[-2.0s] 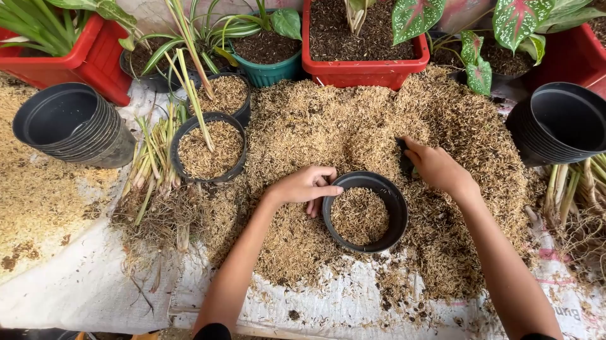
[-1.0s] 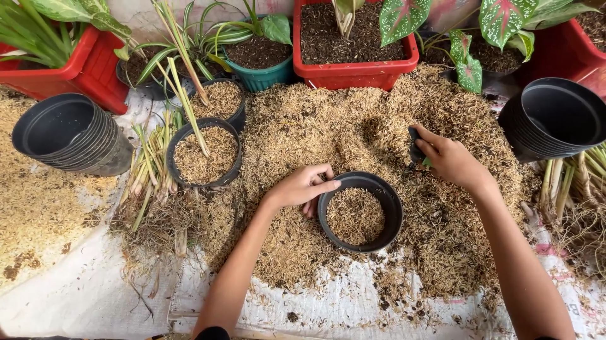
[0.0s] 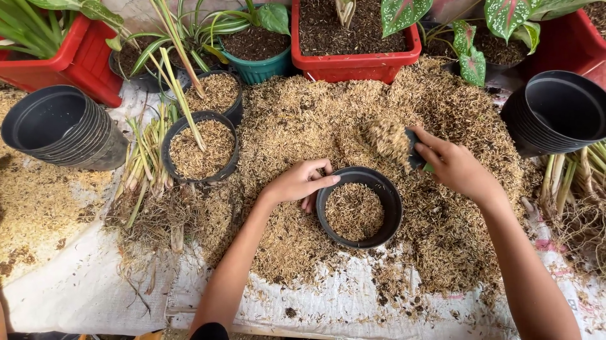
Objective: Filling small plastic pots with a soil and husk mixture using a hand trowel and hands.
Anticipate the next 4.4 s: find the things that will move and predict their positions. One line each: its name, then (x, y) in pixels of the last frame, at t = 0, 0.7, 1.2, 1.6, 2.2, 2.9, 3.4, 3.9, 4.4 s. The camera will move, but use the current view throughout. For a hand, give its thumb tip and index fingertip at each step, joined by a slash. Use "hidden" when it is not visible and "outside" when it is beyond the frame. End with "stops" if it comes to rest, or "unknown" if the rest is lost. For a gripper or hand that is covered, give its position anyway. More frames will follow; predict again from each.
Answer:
black hand trowel with green handle: (412, 148) (386, 192) (404, 158) (412, 140) (416, 171) (405, 162) (393, 170) (408, 173) (424, 194)
right hand: (422, 153)/(414, 133) (396, 204)/(386, 177) (404, 181)/(422, 128) (387, 155)/(394, 143) (400, 154)/(400, 169) (389, 158)/(397, 179) (378, 165)/(382, 188) (394, 162)/(396, 182) (413, 188)/(413, 200)

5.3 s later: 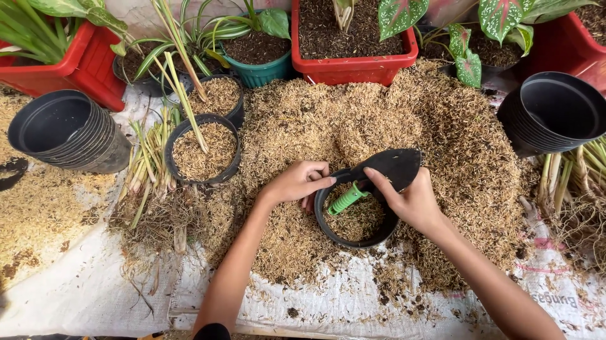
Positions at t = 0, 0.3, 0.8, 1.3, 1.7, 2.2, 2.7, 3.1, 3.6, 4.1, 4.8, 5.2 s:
black hand trowel with green handle: (379, 175) (385, 173) (399, 172) (403, 181) (408, 177) (398, 182) (409, 187) (396, 192) (392, 184) (417, 176) (384, 170) (426, 142)
left hand: (330, 183)/(325, 188) (334, 178)/(332, 178) (329, 185)/(331, 182) (326, 189)/(328, 185) (329, 185)/(329, 184) (330, 183)/(325, 188) (330, 187)/(320, 190) (329, 183)/(326, 185) (330, 183)/(325, 186) (330, 186)/(324, 190) (330, 181)/(333, 178) (330, 181)/(333, 179)
right hand: (363, 172)/(377, 196) (372, 162)/(391, 188) (371, 171)/(381, 188) (386, 175)/(392, 187) (391, 171)/(399, 184) (382, 171)/(387, 188) (383, 184)/(389, 202) (381, 187)/(391, 204) (375, 177)/(389, 195) (399, 172)/(407, 189) (354, 177)/(362, 177) (386, 164)/(378, 160)

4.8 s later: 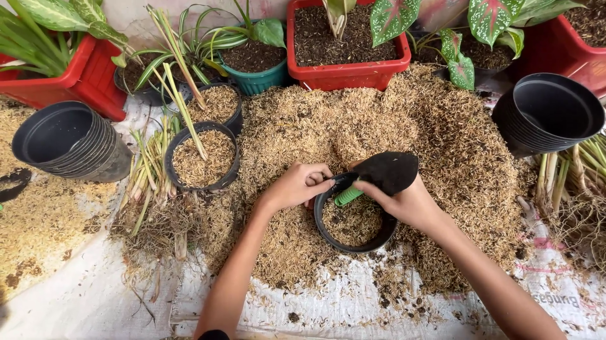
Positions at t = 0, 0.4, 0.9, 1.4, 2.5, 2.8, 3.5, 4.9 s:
black hand trowel with green handle: (380, 175) (419, 146) (375, 149) (410, 150) (405, 159) (395, 155) (407, 145) (389, 181)
right hand: (350, 182)/(358, 182) (380, 168)/(372, 165) (406, 158)/(368, 142) (445, 166)/(415, 139) (411, 164)/(415, 163) (396, 154)/(397, 160) (410, 148)/(409, 156) (407, 196)/(407, 187)

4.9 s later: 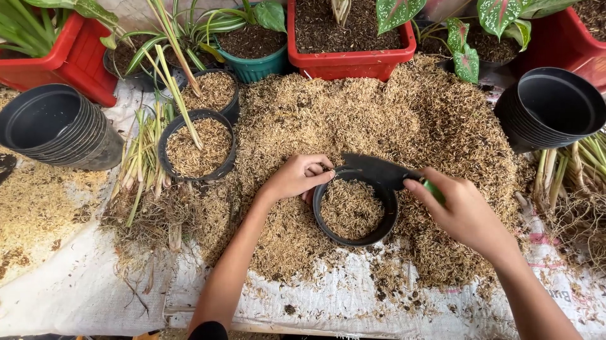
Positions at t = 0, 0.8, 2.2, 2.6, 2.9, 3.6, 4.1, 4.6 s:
black hand trowel with green handle: (391, 174) (406, 171) (397, 180) (416, 181) (420, 187) (419, 184) (396, 177) (389, 199)
left hand: (330, 177)/(332, 176) (329, 178)/(332, 173) (328, 178)/(332, 174) (327, 178)/(331, 175) (326, 187)/(320, 183) (327, 186)/(316, 189) (329, 177)/(329, 182) (329, 176)/(323, 184)
right hand: (409, 190)/(409, 180) (389, 169)/(375, 158) (376, 175)/(373, 182) (397, 170)/(394, 183) (395, 178)/(389, 187) (403, 176)/(387, 171) (381, 171)/(369, 161) (376, 196)/(360, 188)

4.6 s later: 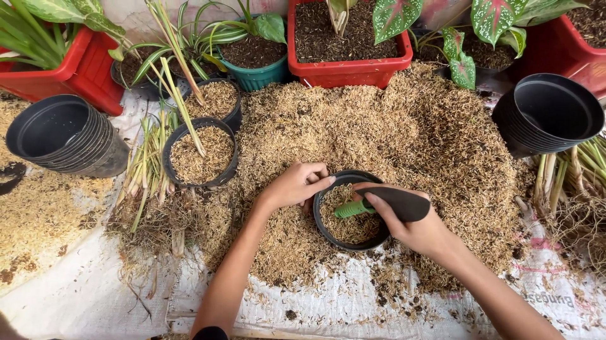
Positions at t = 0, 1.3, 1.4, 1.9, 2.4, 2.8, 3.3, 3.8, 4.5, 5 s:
black hand trowel with green handle: (386, 203) (393, 212) (388, 212) (384, 219) (415, 207) (418, 220) (393, 206) (414, 194) (417, 184) (400, 195)
right hand: (373, 200)/(358, 193) (381, 205)/(367, 196) (376, 204)/(364, 196) (367, 211)/(351, 202) (397, 199)/(382, 189) (397, 213)/(384, 199) (377, 197)/(359, 187) (393, 184)/(383, 187) (398, 173)/(386, 175) (382, 180)/(363, 175)

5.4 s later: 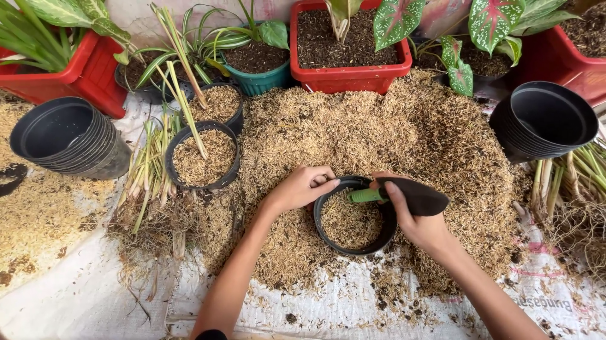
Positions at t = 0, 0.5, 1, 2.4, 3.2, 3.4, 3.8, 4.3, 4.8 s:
black hand trowel with green handle: (403, 195) (407, 208) (410, 202) (413, 195) (405, 199) (397, 207) (411, 195) (401, 178) (395, 179)
right hand: (387, 186)/(370, 175) (391, 199)/(370, 190) (394, 192)/(378, 181) (393, 185)/(381, 188) (393, 187)/(371, 182) (378, 196)/(362, 191) (400, 182)/(381, 178) (373, 198)/(372, 191) (401, 185)/(406, 186)

